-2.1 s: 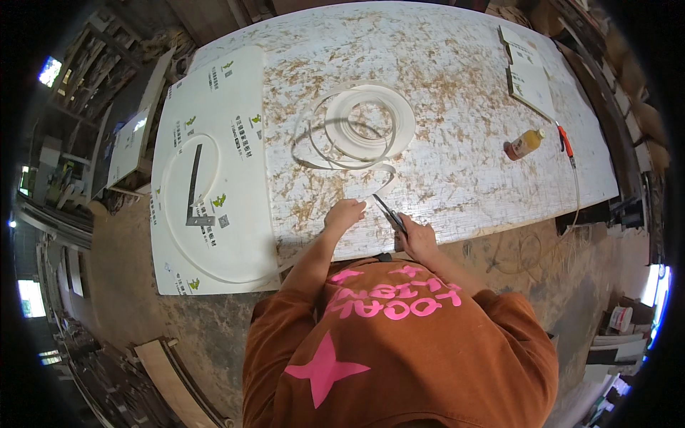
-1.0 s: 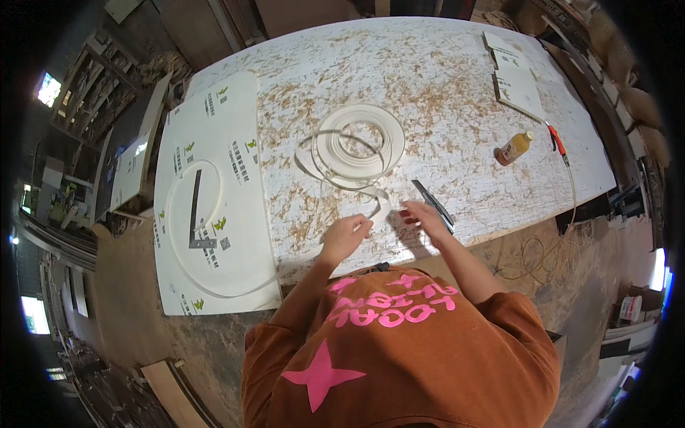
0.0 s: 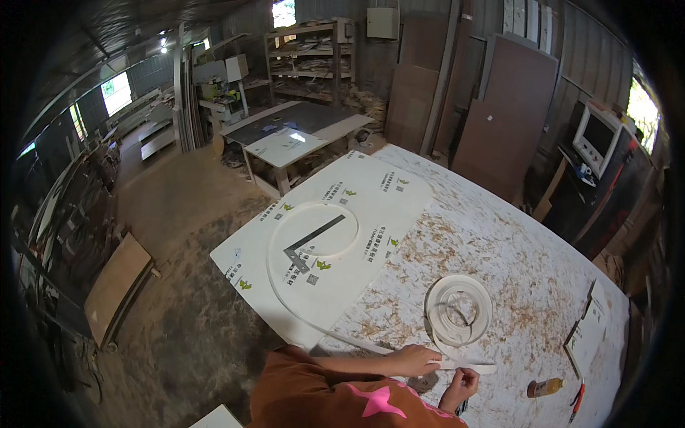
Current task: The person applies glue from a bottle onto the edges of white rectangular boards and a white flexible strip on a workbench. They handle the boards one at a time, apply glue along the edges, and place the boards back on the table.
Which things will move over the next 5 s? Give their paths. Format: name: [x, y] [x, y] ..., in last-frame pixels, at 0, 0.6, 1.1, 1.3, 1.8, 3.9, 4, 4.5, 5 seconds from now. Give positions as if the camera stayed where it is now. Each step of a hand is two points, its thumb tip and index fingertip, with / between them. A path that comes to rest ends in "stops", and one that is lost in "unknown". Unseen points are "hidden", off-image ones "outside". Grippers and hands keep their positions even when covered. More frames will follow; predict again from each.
cut white flexible strip: [303, 319] [302, 333] [433, 385] [432, 382] [445, 373] [456, 378] stops
bottle of yellow glue: [545, 387] [545, 387] [545, 387] [545, 387] [545, 396] [525, 390] [512, 390] [520, 388] [527, 387]
left hand: [437, 368]/[435, 364] [437, 372]/[442, 366] [415, 382]/[406, 384] [418, 379]/[407, 380] [441, 374]/[433, 369] [448, 378]/[443, 378] [446, 378]/[441, 380] [445, 378]/[439, 381] [441, 376]/[436, 379]
right hand: [458, 371]/[460, 370] [447, 372]/[451, 365] [476, 388]/[467, 384] [495, 388]/[491, 384] [528, 395]/[536, 392] [500, 387]/[511, 387] [500, 385]/[508, 385] [503, 383]/[513, 382] [506, 385]/[517, 385]

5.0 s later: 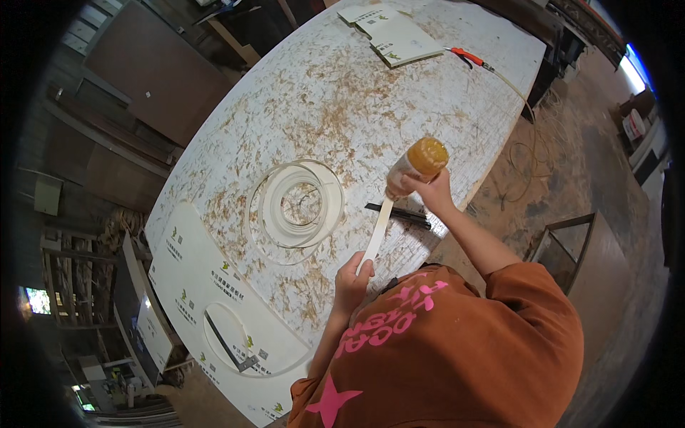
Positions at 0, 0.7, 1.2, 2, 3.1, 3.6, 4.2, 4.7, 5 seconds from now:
cut white flexible strip: [374, 242] [378, 245] [374, 242] [370, 248] [367, 250] [369, 242] [370, 242] [391, 181] [388, 181]
bottle of yellow glue: [416, 167] [415, 177] [416, 173] [391, 200] [385, 209] [396, 185] [390, 184] [379, 225] [383, 222]
right hand: [404, 185]/[411, 164] [403, 186]/[408, 169] [403, 197]/[407, 180] [382, 212]/[386, 191] [374, 220]/[377, 195] [383, 210]/[391, 186] [377, 208]/[386, 183] [373, 228]/[378, 201] [373, 225]/[378, 195]

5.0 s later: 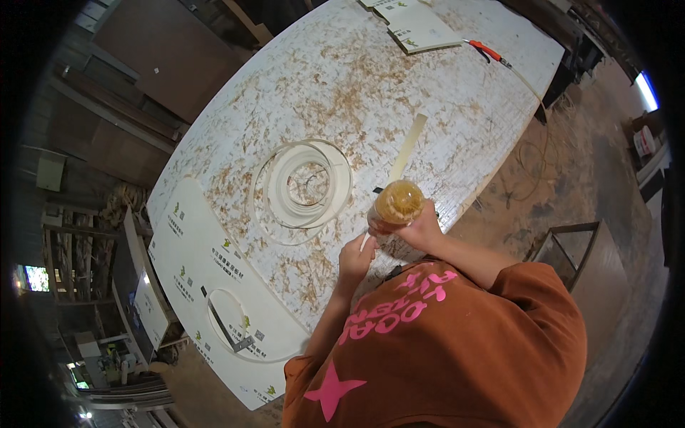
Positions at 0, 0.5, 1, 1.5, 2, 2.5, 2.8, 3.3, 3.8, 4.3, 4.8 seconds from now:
cut white flexible strip: [399, 167] [377, 231] [373, 231] [374, 238] [380, 227] [372, 233] [374, 232] [372, 241] [372, 228] [372, 232] [369, 236]
bottle of yellow glue: [395, 207] [399, 183] [398, 187] [395, 196] [403, 167] [393, 190] [395, 188] [387, 201] [401, 177] [386, 185] [391, 194]
right hand: [382, 210]/[389, 179] [384, 207]/[394, 180] [383, 208]/[392, 179] [382, 213]/[388, 185] [385, 196]/[394, 169] [383, 209]/[391, 180] [388, 205]/[396, 179] [378, 213]/[383, 185] [388, 198]/[401, 173] [378, 205]/[386, 176] [380, 208]/[388, 181]

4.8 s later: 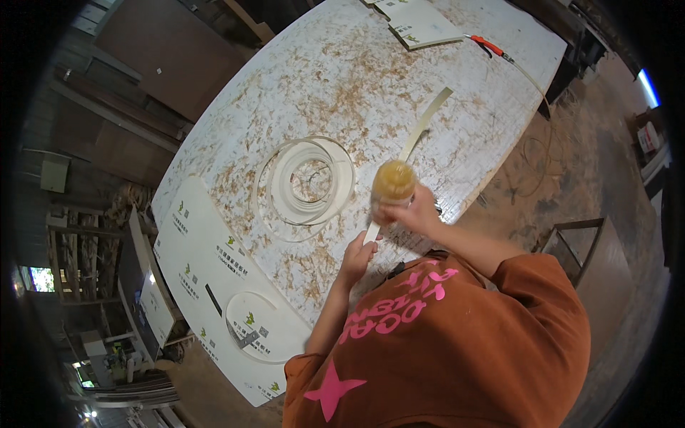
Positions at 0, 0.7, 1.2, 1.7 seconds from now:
bottle of yellow glue: [393, 189] [387, 197] [386, 191] [394, 170]

